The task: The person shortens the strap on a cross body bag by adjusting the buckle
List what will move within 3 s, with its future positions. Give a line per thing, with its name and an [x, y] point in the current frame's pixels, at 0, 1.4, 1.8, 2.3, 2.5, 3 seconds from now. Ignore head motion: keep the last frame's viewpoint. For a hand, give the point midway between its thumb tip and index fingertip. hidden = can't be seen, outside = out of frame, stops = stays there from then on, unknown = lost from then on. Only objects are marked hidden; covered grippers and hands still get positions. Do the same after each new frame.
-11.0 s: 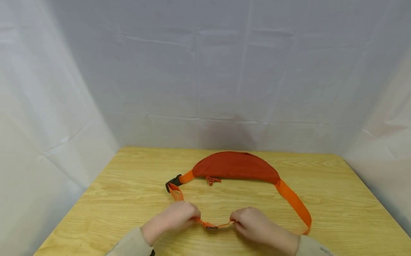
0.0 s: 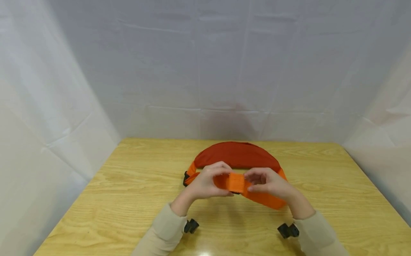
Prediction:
left hand: [229, 184] [229, 178] [228, 178] [223, 174] [221, 174] [219, 173]
right hand: [238, 182] [231, 177] stops

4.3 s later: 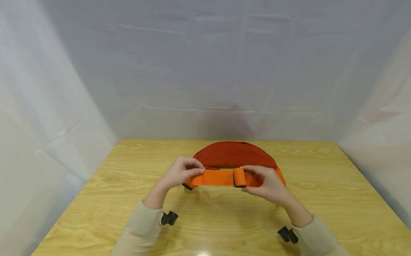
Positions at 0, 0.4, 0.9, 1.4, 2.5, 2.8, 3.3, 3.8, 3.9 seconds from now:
left hand: [199, 170] [193, 169] [184, 166] [178, 165] [191, 178] [193, 178] [201, 176] [218, 170] [220, 170]

